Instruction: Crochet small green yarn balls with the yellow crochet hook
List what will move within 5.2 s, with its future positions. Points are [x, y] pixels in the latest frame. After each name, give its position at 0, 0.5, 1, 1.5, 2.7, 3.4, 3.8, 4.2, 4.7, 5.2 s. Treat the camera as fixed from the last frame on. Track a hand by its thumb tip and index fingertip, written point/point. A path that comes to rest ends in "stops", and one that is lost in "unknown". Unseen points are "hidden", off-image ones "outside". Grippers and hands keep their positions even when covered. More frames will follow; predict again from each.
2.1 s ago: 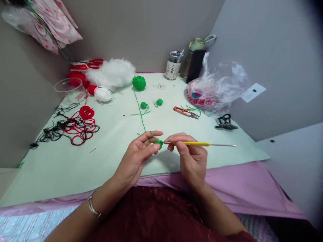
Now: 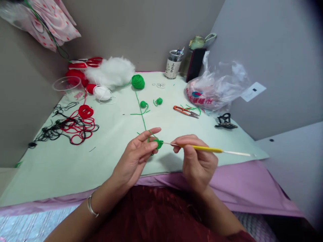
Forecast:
yellow crochet hook: [206, 149] [197, 153] [193, 137] [206, 150] [199, 145] [191, 149] [201, 145] [195, 136] [183, 176] [195, 149]
right hand: [182, 144]/[174, 143] [174, 146]/[167, 141] [181, 138]/[172, 140] [179, 146]/[170, 143] [179, 143]/[169, 144] [168, 145]/[162, 142] [178, 142]/[170, 141] [183, 137]/[173, 140] [169, 155]/[160, 149] [172, 144]/[164, 142]

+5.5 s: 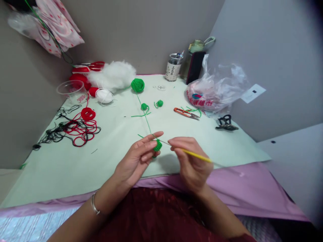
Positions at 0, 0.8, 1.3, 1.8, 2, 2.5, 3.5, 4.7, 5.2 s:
yellow crochet hook: [197, 156] [197, 143] [195, 141] [199, 153] [200, 157] [202, 146] [196, 139] [203, 145] [196, 142]
small green crochet piece: [157, 145] [159, 150] [164, 150] [158, 148] [158, 148] [160, 147] [160, 148] [159, 146] [160, 150]
left hand: [162, 142]/[164, 135] [163, 147]/[164, 131] [165, 149]/[166, 135] [161, 149]/[161, 136] [162, 149]/[159, 136] [163, 144]/[162, 131] [163, 147]/[163, 135] [162, 144]/[163, 133] [162, 149]/[162, 137]
right hand: [172, 149]/[165, 145] [179, 141]/[171, 142] [179, 141]/[172, 142] [177, 150]/[168, 148] [175, 153]/[167, 149] [182, 144]/[172, 144] [183, 139]/[173, 142] [181, 143]/[174, 142] [180, 142]/[171, 144]

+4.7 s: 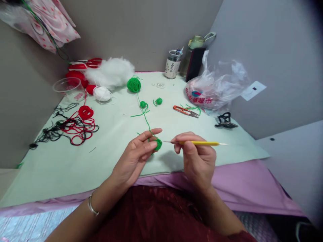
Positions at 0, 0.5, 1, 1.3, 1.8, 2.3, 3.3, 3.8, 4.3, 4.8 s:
yellow crochet hook: [203, 143] [196, 140] [201, 142] [192, 140] [236, 136] [215, 135] [210, 142] [194, 143] [193, 139] [200, 142]
small green crochet piece: [158, 145] [159, 148] [158, 144] [163, 150] [238, 174] [202, 159] [169, 153] [165, 152] [160, 147] [155, 149]
left hand: [161, 142]/[163, 131] [161, 147]/[162, 135] [161, 142]/[158, 129] [167, 149]/[161, 129] [99, 151]/[105, 150] [48, 153]/[39, 139] [173, 155]/[171, 125] [169, 151]/[157, 117] [163, 145]/[154, 121] [158, 146]/[149, 123]
right hand: [181, 142]/[173, 140] [179, 140]/[170, 142] [182, 142]/[173, 143] [176, 140]/[167, 141] [241, 141]/[230, 160] [206, 136]/[195, 148] [183, 139]/[173, 140] [171, 144]/[165, 143] [175, 137]/[170, 138] [181, 142]/[170, 143]

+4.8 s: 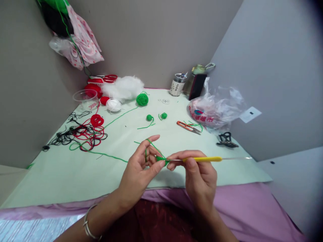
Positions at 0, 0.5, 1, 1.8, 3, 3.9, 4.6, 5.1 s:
yellow crochet hook: [204, 159] [208, 181] [191, 185] [203, 167] [200, 157] [197, 162] [196, 158] [197, 176]
left hand: [166, 159]/[158, 137] [171, 160]/[165, 143] [169, 155]/[169, 144] [168, 160]/[166, 147] [170, 157]/[171, 147] [170, 158]/[167, 142] [171, 159]/[170, 145] [168, 159]/[165, 146]
right hand: [187, 158]/[177, 158] [181, 166]/[173, 162] [174, 164]/[169, 158] [179, 161]/[171, 158] [182, 154]/[175, 154] [179, 157]/[172, 158] [180, 154]/[174, 154] [177, 165]/[169, 162]

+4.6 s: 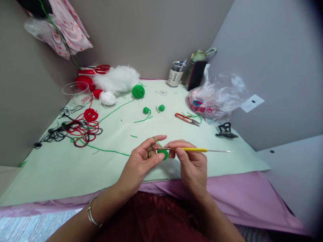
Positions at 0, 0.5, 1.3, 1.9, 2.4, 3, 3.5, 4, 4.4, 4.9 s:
yellow crochet hook: [194, 150] [194, 169] [177, 178] [195, 145] [178, 182] [185, 175] [193, 146] [194, 163] [200, 151] [206, 156]
small green crochet piece: [164, 154] [158, 152] [160, 153] [161, 153] [162, 153] [161, 158] [162, 155] [158, 153] [162, 153] [158, 149]
right hand: [177, 146]/[170, 146] [173, 158]/[165, 154] [167, 157]/[161, 151] [182, 144]/[172, 147] [168, 159]/[159, 155] [170, 156]/[163, 150] [180, 145]/[172, 147] [171, 157]/[164, 153] [182, 149]/[173, 149] [180, 150]/[173, 148]

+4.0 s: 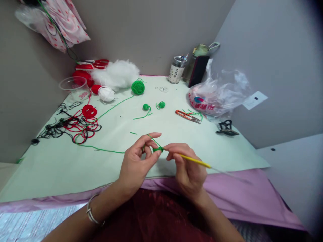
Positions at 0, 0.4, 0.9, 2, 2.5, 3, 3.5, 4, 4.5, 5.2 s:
yellow crochet hook: [195, 161] [202, 149] [208, 153] [189, 174] [196, 151] [191, 146] [192, 143] [207, 149] [195, 140] [192, 169]
small green crochet piece: [158, 150] [163, 150] [159, 146] [163, 154] [163, 152] [166, 152] [164, 149] [161, 147] [164, 152] [162, 153]
left hand: [164, 151]/[161, 136] [166, 146]/[166, 134] [164, 144]/[166, 136] [165, 148]/[166, 135] [168, 150]/[167, 132] [173, 159]/[169, 135] [167, 150]/[165, 133] [166, 144]/[166, 131] [167, 151]/[165, 135] [163, 147]/[164, 134]
right hand: [172, 154]/[164, 151] [183, 146]/[174, 147] [182, 147]/[174, 145] [171, 155]/[163, 150] [179, 147]/[172, 148] [177, 142]/[169, 143] [178, 142]/[170, 144] [184, 146]/[176, 144] [183, 139]/[176, 143] [172, 154]/[165, 149]

